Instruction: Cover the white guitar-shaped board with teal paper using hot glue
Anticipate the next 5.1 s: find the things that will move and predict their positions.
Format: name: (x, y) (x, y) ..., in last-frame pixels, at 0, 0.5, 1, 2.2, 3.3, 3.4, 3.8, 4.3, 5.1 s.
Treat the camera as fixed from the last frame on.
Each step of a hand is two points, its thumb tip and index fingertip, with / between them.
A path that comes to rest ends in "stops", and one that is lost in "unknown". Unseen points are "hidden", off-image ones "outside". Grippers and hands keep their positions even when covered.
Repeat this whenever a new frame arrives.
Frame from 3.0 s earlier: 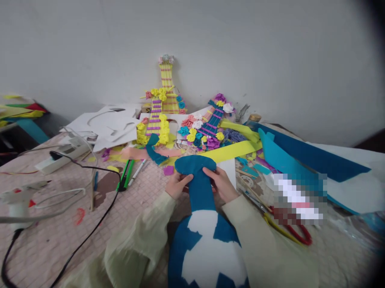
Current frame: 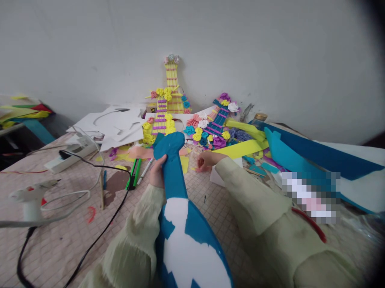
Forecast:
guitar-shaped board with teal paper: hidden (182, 221) hidden (172, 225) (194, 220) (195, 219) (200, 200) (202, 204) (206, 213)
short wooden stick: hidden hidden hidden hidden hidden hidden hidden (277, 193) (210, 191)
right hand: (197, 169)/(196, 168) (199, 169)/(197, 167) (196, 171)/(194, 169) (192, 190)/(192, 191) unknown

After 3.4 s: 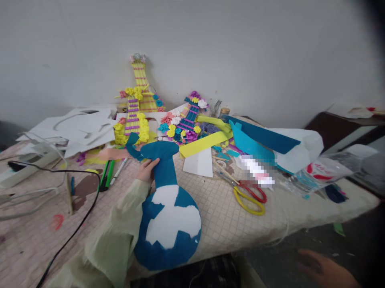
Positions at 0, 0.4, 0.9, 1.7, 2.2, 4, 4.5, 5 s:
guitar-shaped board with teal paper: (168, 206) (174, 189) (174, 192) (174, 197) (174, 197) (174, 197) (174, 197) (176, 203)
short wooden stick: hidden hidden (233, 172) (176, 178) (174, 174) (198, 161) hidden hidden
left hand: (160, 158)/(156, 157) (163, 153)/(165, 152) unknown
right hand: (295, 261)/(299, 263) (236, 181)/(234, 181) (228, 172)/(227, 174) (219, 177)/(217, 182) (206, 166)/(202, 168) (204, 167)/(203, 174) (203, 178)/(201, 174) (200, 197)/(199, 190)

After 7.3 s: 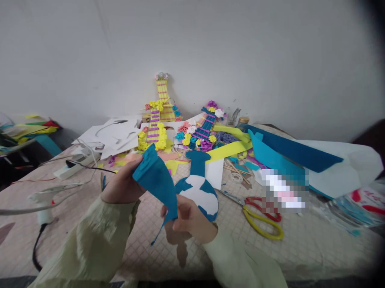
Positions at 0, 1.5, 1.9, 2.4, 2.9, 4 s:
small teal paper piece: (158, 181) (195, 177) (196, 174) (196, 174) (196, 175) (192, 193)
left hand: (145, 157)/(150, 160) (192, 180)/(187, 181) (191, 174)/(187, 177) (189, 176)/(189, 175) (190, 174)/(189, 173) (195, 177)/(196, 176)
right hand: (172, 227)/(164, 206) (202, 179)/(203, 182) (207, 179)/(207, 182) (207, 177)/(208, 182) (207, 180)/(207, 184) (196, 198)/(199, 201)

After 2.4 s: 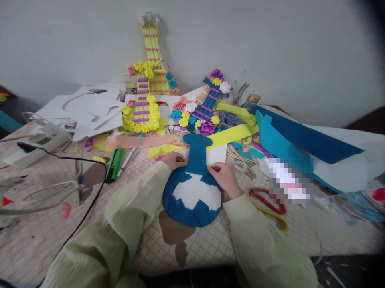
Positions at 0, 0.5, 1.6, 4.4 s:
small teal paper piece: (196, 164) (196, 165) (195, 192) (183, 133)
red and yellow scissors: (265, 204) (265, 204) (265, 204) (199, 178)
left hand: (187, 164)/(187, 164) (188, 163)/(187, 161) (198, 171)/(198, 169) (184, 145)/(184, 109)
right hand: (208, 167)/(208, 172) (209, 171)/(208, 174) (199, 196)/(201, 199) (188, 179)/(186, 172)

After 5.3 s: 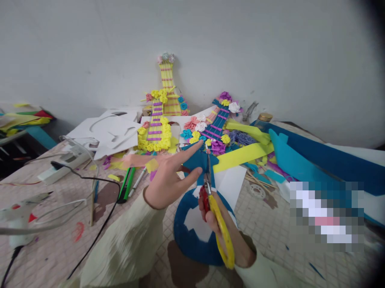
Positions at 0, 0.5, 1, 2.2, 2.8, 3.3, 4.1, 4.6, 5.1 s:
left hand: (200, 171)/(204, 141) (200, 174)/(203, 142) (199, 172)/(201, 140) (200, 173)/(201, 141) (199, 172)/(201, 141) (200, 175)/(202, 142) (202, 181)/(208, 146) (201, 184)/(209, 148) (202, 184)/(208, 146)
right hand: (205, 208)/(200, 198) (206, 213)/(200, 202) (205, 206)/(203, 207) (202, 212)/(202, 208) (201, 207)/(202, 209) (202, 219)/(200, 208) (210, 214)/(202, 206) (206, 212)/(204, 208) unknown

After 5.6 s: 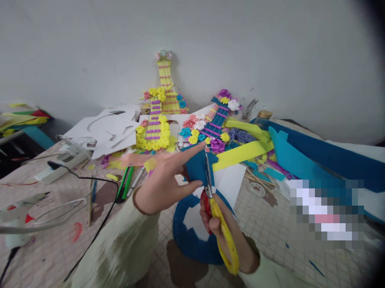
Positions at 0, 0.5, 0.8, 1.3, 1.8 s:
right hand: (209, 208)/(203, 206) (215, 218)/(203, 209) (216, 221)/(203, 209) (213, 219)/(202, 209) (199, 215)/(202, 210)

